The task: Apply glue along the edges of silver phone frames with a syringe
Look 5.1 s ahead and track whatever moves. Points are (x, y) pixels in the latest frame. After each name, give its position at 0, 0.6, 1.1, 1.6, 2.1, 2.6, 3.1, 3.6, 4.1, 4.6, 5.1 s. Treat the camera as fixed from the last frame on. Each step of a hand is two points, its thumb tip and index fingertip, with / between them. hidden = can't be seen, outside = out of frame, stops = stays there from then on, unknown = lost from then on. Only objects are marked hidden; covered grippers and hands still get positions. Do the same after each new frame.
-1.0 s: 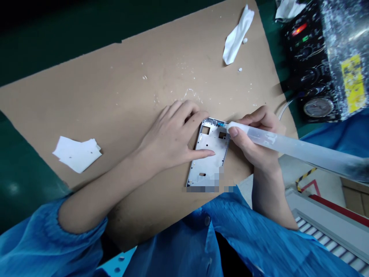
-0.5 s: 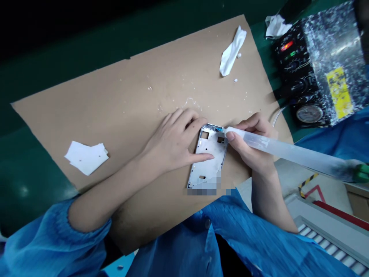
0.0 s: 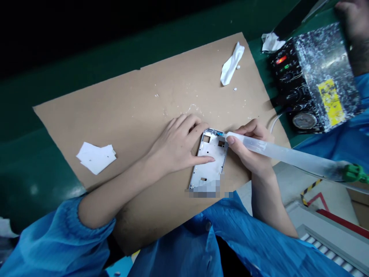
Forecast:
silver phone frame: (209, 162) (208, 161) (208, 162) (207, 162) (201, 160) (182, 115) (193, 145) (209, 160) (210, 163) stops
translucent glue syringe with green cap: (290, 156) (285, 155) (281, 153) (280, 153) (280, 151) (266, 141) (276, 146) (282, 148) (284, 149) (288, 149) (286, 147)
left hand: (210, 157)/(208, 131) (211, 159)/(206, 131) (211, 160)/(207, 133) (211, 159)/(206, 133) (202, 152)/(200, 123) (183, 133)/(172, 99) (186, 134)/(173, 110) (210, 158)/(208, 125) (210, 159)/(207, 128) (211, 158)/(205, 132) (211, 158)/(204, 133)
right hand: (224, 138)/(236, 140) (224, 136)/(234, 140) (225, 137)/(235, 140) (224, 136)/(233, 139) (228, 133)/(235, 137) (240, 122)/(238, 127) (247, 122)/(244, 127) (228, 136)/(234, 136) (227, 133)/(233, 138) (229, 132)/(235, 138) (230, 131)/(235, 137)

